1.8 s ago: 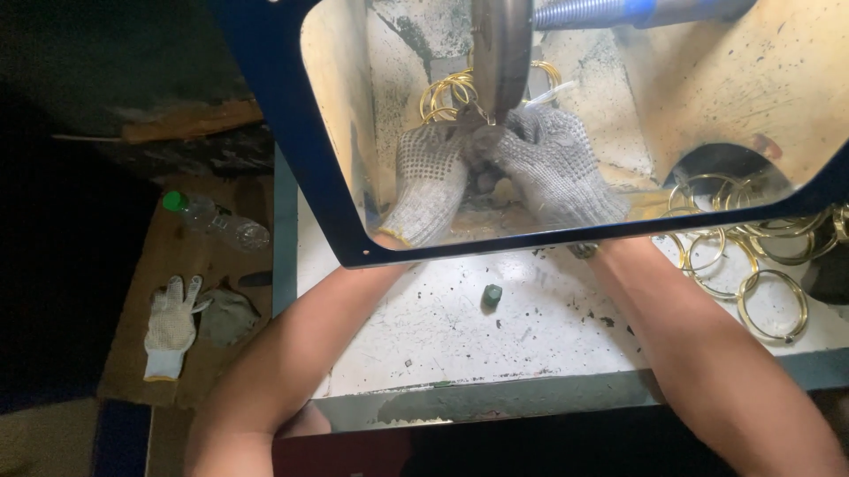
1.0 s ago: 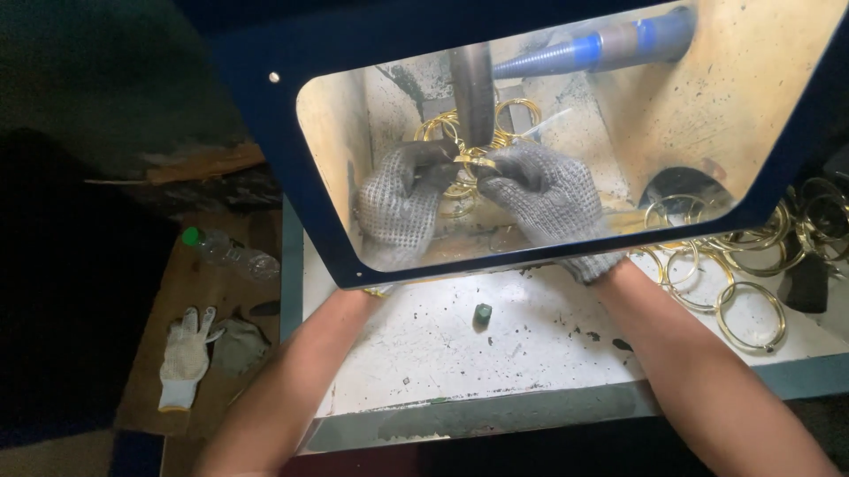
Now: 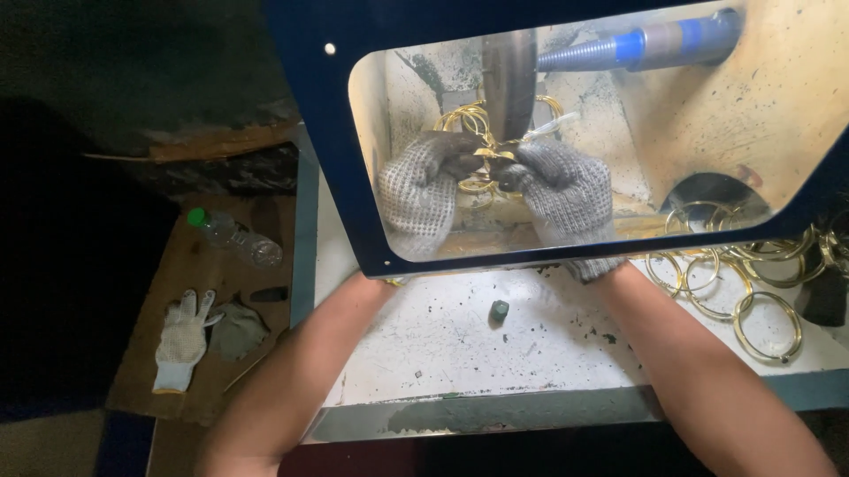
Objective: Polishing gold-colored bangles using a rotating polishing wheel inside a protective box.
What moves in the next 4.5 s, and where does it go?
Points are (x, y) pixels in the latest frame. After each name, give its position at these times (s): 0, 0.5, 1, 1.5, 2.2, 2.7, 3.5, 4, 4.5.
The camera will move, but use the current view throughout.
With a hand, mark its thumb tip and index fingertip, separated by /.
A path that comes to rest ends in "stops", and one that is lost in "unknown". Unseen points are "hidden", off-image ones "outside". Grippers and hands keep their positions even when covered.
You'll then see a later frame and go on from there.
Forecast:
gold bangle: (494, 156) (500, 149) (501, 150) (504, 157) (509, 167) (504, 164) (509, 170) stops
left hand: (455, 146)/(461, 130) (434, 165)/(441, 143) (412, 220)/(419, 197) (463, 187)/(469, 152) (484, 148)/(476, 138) (490, 136)/(486, 119) (494, 136)/(479, 103) stops
right hand: (508, 160)/(513, 148) (526, 160)/(518, 147) (509, 154)/(516, 143) (515, 158)/(510, 146) (484, 188)/(492, 170) (478, 183)/(488, 168) (479, 189)/(494, 161) stops

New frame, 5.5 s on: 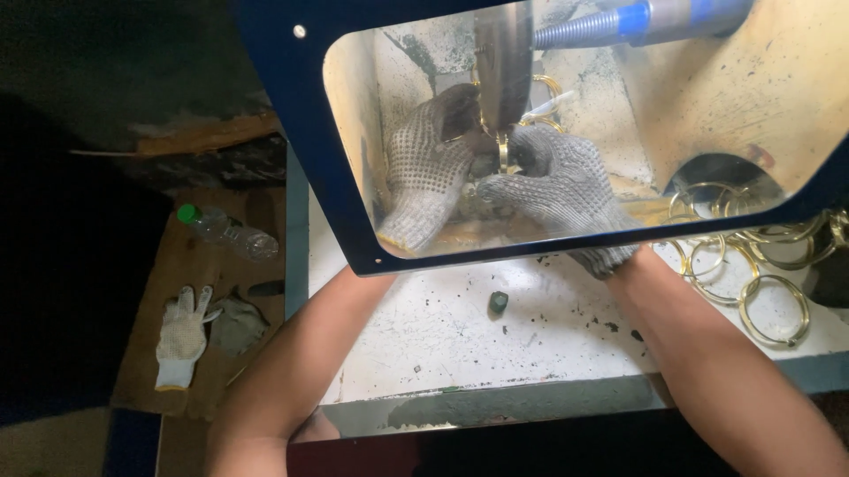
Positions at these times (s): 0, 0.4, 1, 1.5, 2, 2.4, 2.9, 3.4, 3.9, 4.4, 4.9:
gold bangle: (503, 152) (533, 178) hidden hidden hidden hidden hidden hidden hidden hidden hidden
gold bangle: hidden hidden hidden hidden hidden (476, 148) (487, 133) (491, 138) (494, 136) (494, 139) (487, 140)
left hand: (489, 122)/(464, 86) (509, 162)/(488, 118) (474, 158)/(470, 143) (482, 160)/(481, 147) (475, 147)/(480, 126) (460, 136)/(474, 116) (481, 143)/(476, 126) (492, 140)/(486, 117) (470, 126)/(475, 97) (474, 134)/(480, 104) (452, 128)/(469, 91)
right hand: (465, 172)/(483, 143) (485, 210)/(509, 178) unknown

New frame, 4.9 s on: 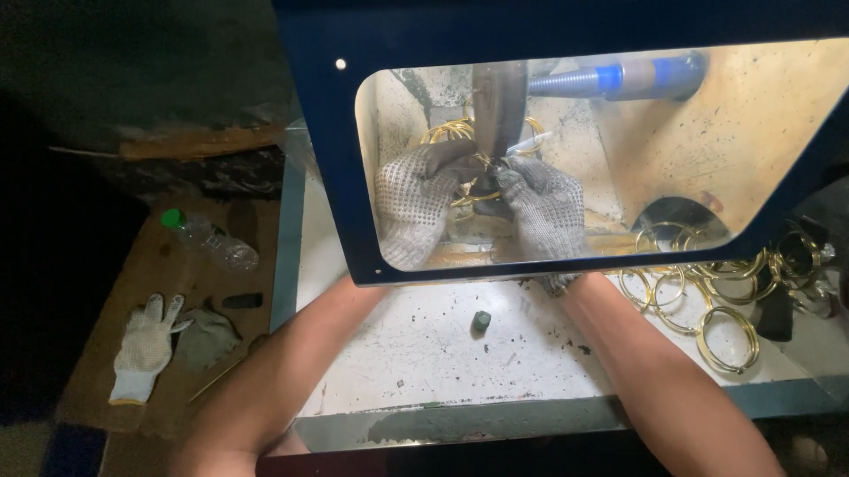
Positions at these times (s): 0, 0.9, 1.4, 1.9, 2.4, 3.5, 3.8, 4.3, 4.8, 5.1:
gold bangle: (483, 176) (483, 181) (490, 180) (491, 176) (491, 177) (454, 171) (452, 170) (453, 165) stops
green polishing compound block: (480, 322) (480, 322) (480, 322) (480, 322) (480, 322) (462, 318) (482, 228) hidden hidden hidden
left hand: (451, 162)/(470, 131) (480, 159)/(475, 150) (476, 170)/(476, 161) (474, 164)/(474, 158) (480, 166)/(482, 158) (431, 137)/(426, 126) (409, 179)/(405, 170) (416, 194)/(412, 182) (448, 162)/(440, 150) (466, 140)/(456, 126)
right hand: (484, 164)/(488, 162) (470, 186)/(471, 183) (476, 181)/(484, 181) (469, 188)/(477, 186) (462, 186)/(479, 182) (489, 336)/(461, 331) (467, 220)/(457, 210) (479, 164)/(488, 151) (475, 149)/(502, 131) (459, 173)/(481, 145)

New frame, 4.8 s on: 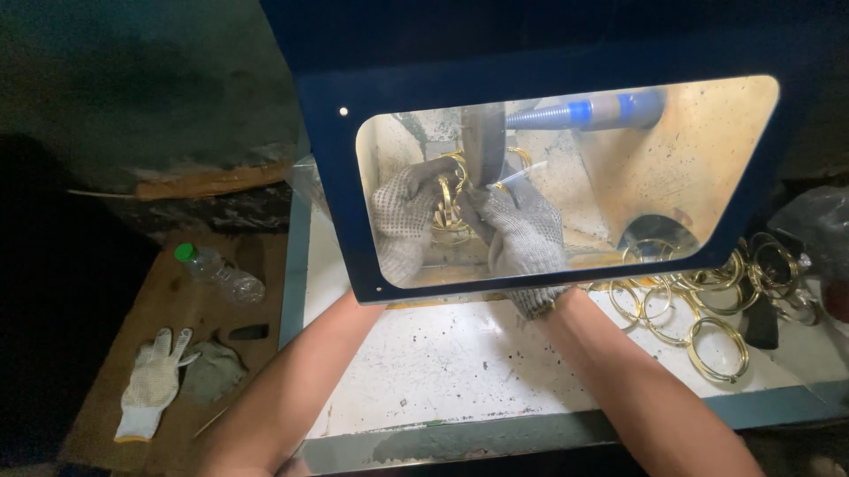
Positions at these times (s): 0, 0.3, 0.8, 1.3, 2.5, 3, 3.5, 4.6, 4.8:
gold bangle: (446, 197) (444, 196) (444, 199) (459, 210) (475, 215) stops
left hand: (440, 197)/(432, 186) (454, 177)/(445, 165) (444, 180)/(447, 162) (451, 232)/(448, 213) (454, 211)/(465, 190) (453, 209)/(467, 191) (457, 208)/(468, 185) (455, 205)/(462, 190) (460, 201)/(473, 188)
right hand: (461, 186)/(486, 168) (446, 208)/(467, 182) (462, 240)/(466, 211) (444, 268)/(460, 241) (445, 224)/(461, 204) (449, 213)/(465, 202) (445, 218)/(465, 204) (444, 210)/(457, 209) (442, 208)/(455, 205)

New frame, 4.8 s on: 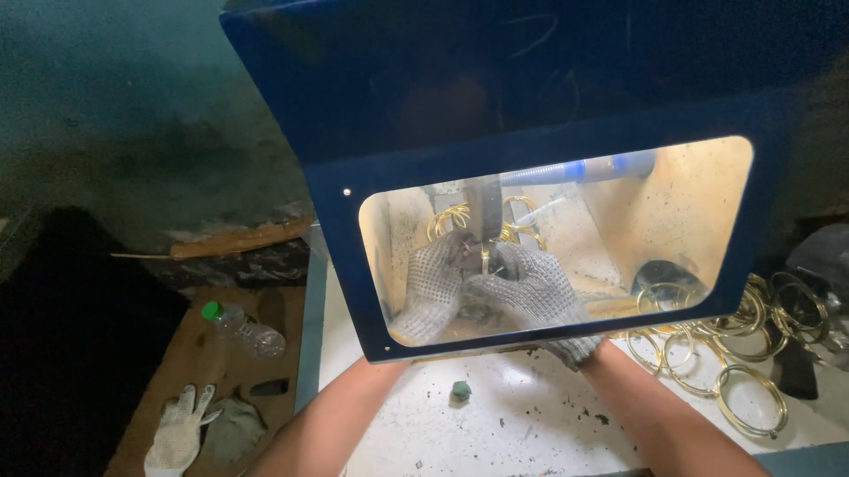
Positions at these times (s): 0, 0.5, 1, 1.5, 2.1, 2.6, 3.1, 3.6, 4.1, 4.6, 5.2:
gold bangle: (486, 261) (484, 257) (484, 254) (480, 249) (482, 252) (477, 247) (475, 248) (481, 253) (483, 256) (483, 253) (467, 258)
left hand: (470, 251)/(482, 237) (466, 254)/(468, 252) (463, 262)/(471, 260) (457, 261)/(469, 262) (458, 253)/(473, 266) (454, 259)/(466, 264) (458, 255)/(467, 262) (465, 256)/(474, 264) (461, 265)/(471, 267) (460, 264)/(477, 261) (456, 253)/(453, 225)
right hand: (453, 259)/(466, 255) (457, 261)/(472, 255) (463, 257)/(467, 268) (458, 253)/(464, 264) (465, 260)/(474, 273) (464, 249)/(470, 267) (458, 258)/(466, 283) (462, 259)/(471, 287) (466, 262)/(471, 291) (465, 256)/(472, 288) (480, 292)/(474, 270)

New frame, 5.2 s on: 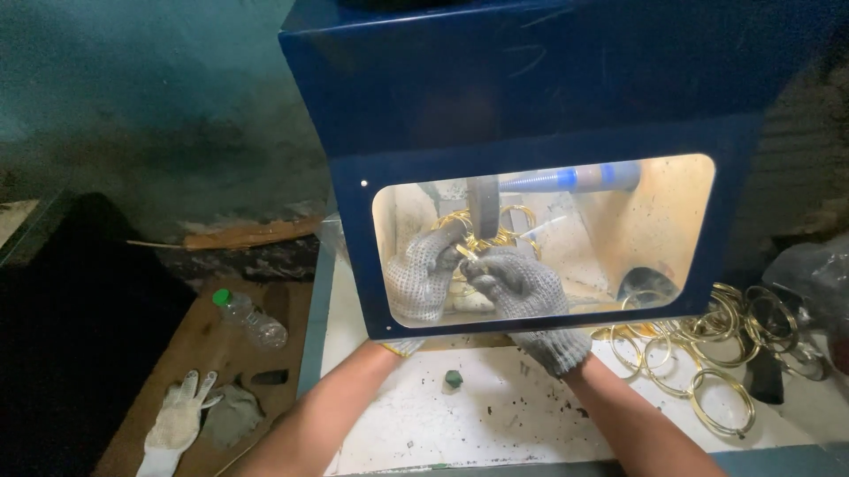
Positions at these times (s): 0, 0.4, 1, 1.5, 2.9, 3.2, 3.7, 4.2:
gold bangle: (467, 254) (474, 258) (479, 261) (467, 257) (482, 262) (478, 264) (476, 260) (470, 252)
left hand: (457, 251)/(456, 224) (476, 250)/(464, 243) (463, 277)/(474, 255) (450, 240)/(467, 236) (476, 250)/(469, 232) (470, 254)/(466, 234) (474, 251)/(467, 231) (477, 257)/(467, 232)
right hand: (477, 286)/(473, 265) (469, 271)/(472, 261) (489, 241)/(495, 261) (484, 242)/(485, 256) (478, 241)/(475, 239) (484, 248)/(481, 246) (488, 246)/(481, 247) (481, 248)/(474, 251)

